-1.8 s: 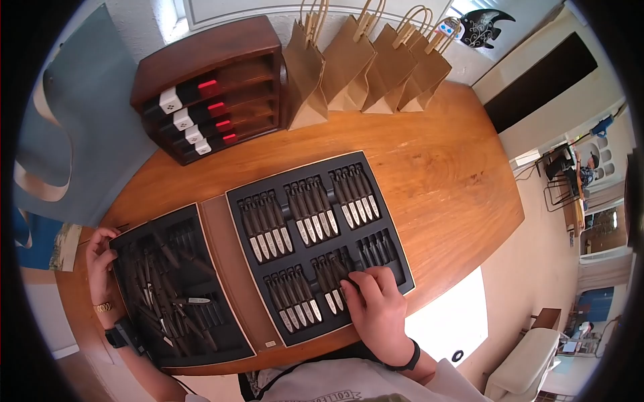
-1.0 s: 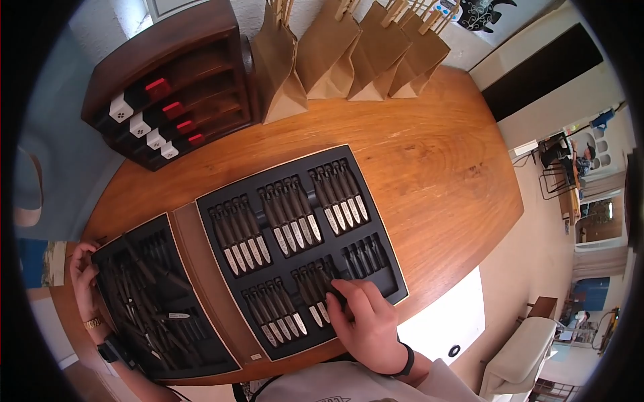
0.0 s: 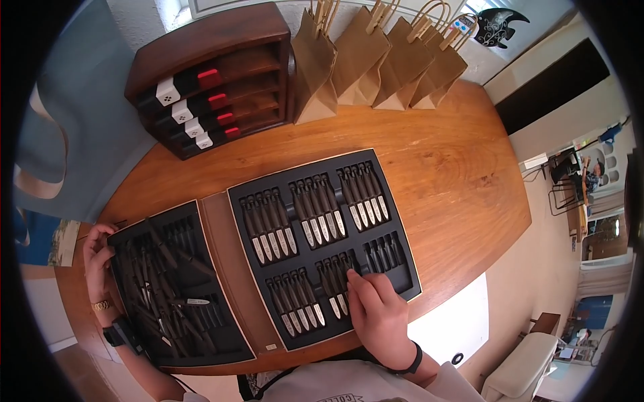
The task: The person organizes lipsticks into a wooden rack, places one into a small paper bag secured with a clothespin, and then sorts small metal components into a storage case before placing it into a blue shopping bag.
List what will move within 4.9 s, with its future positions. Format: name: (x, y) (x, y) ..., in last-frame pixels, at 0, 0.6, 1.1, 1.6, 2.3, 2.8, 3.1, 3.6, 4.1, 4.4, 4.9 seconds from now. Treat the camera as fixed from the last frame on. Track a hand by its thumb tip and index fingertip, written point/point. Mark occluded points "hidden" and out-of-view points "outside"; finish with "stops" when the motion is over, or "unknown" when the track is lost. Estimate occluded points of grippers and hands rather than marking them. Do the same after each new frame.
right hand: (353, 288)/(352, 273) (358, 294)/(353, 271) (363, 300)/(364, 287) (355, 289)/(360, 285) (347, 294)/(356, 290) (348, 293)/(347, 287) (358, 286)/(351, 274) (357, 289)/(348, 276) (358, 294)/(352, 282) (338, 310)/(330, 300) (196, 328)/(180, 311)

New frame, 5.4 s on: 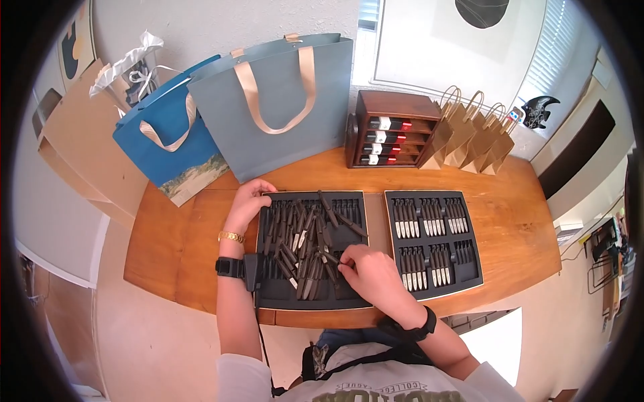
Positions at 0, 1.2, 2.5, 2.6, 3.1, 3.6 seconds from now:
dark pen with silver end: (336, 261) (457, 253) (452, 257) stops
right hand: (345, 266)/(350, 262) (458, 270)/(462, 262) (454, 271)/(458, 258) (452, 270)/(457, 258) (452, 268)/(454, 257) (453, 274)/(455, 257)

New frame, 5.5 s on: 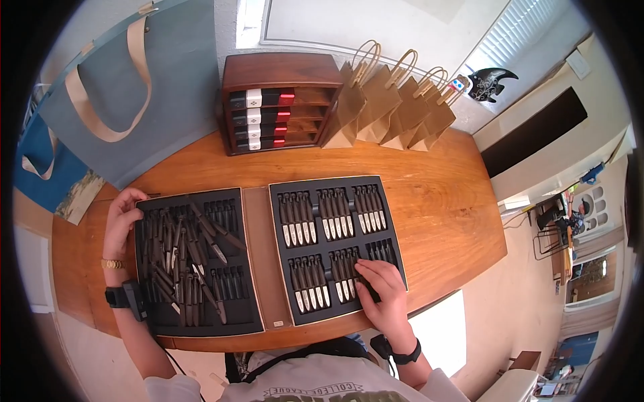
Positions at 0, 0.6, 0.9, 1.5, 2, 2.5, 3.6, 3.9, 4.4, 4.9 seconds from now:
dark pen with silver end: (206, 289) (206, 289) (206, 289) (206, 289) (206, 289) (215, 293) (375, 262) stops
right hand: (361, 283)/(359, 268) (364, 279)/(358, 260) (366, 282)/(357, 256) (364, 283)/(360, 264) (228, 311)/(218, 294) (229, 299)/(221, 280) (377, 255)/(377, 235) (377, 260)/(376, 247) (379, 266)/(374, 251) (365, 276)/(360, 258)

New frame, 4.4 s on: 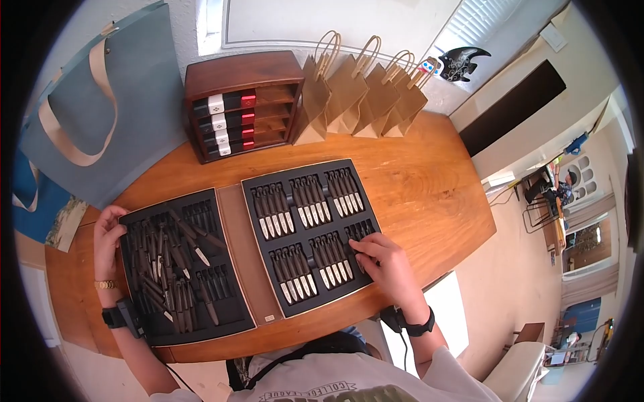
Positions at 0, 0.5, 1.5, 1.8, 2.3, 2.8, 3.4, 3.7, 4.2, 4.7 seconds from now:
dark pen with silver end: (195, 248) (195, 248) (192, 260) (319, 264) (362, 248) (360, 246) (361, 249) (361, 250) hidden hidden
dark pen with silver end: (211, 238) (211, 238) (211, 238) (211, 238) (211, 238) (211, 238) (211, 238) (211, 238) (211, 238) (199, 231)
right hand: (361, 256)/(354, 242) (346, 268)/(339, 251) (200, 265)/(195, 252) (323, 267)/(319, 246) (368, 257)/(364, 238) (368, 256)/(361, 238) (369, 260)/(360, 242) (368, 263)/(359, 244) (351, 255)/(339, 233) (201, 243)/(194, 224)

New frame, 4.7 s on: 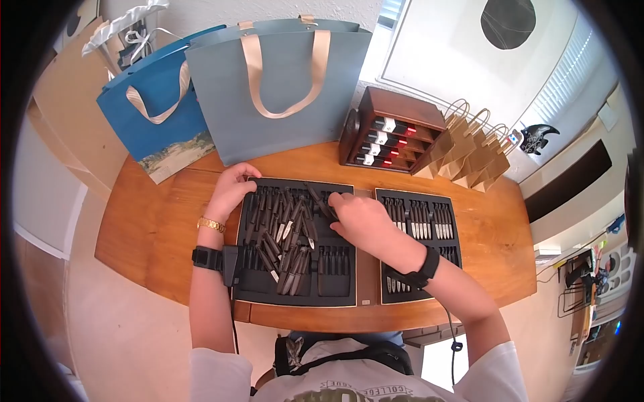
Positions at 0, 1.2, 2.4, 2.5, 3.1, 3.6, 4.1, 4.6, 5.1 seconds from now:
dark pen with silver end: (333, 214) (450, 266) (449, 262) (449, 262) hidden hidden hidden (458, 267) (458, 267)
dark pen with silver end: (317, 201) (317, 201) (317, 201) (317, 201) (317, 201) (322, 201) (358, 205) (469, 262) (466, 268)
right hand: (335, 223)/(337, 206) (452, 261)/(454, 256) (453, 268)/(452, 256) (452, 268)/(451, 255) (443, 261)/(441, 248) (325, 209)/(327, 194) (371, 213)/(372, 203) (472, 267)/(473, 259) (467, 272)/(468, 266)

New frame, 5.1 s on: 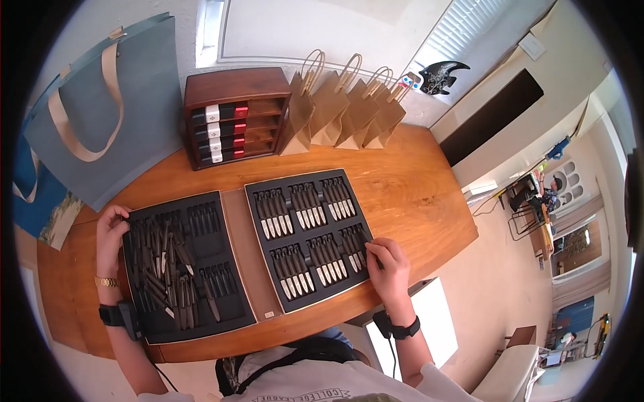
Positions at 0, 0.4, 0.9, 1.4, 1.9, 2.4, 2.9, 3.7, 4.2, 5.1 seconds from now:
dark pen with silver end: (211, 303) (211, 303) (211, 303) (211, 303) (211, 303) (211, 303) (215, 297) (354, 249) (370, 245) (366, 243)
right hand: (372, 252)/(371, 246) (371, 251)/(370, 245) (368, 255)/(365, 245) (373, 256)/(368, 243) (372, 256)/(364, 241) (316, 275)/(302, 266) (203, 299)/(218, 292) (354, 247)/(352, 239) (371, 244)/(372, 242) (374, 247)/(366, 234)

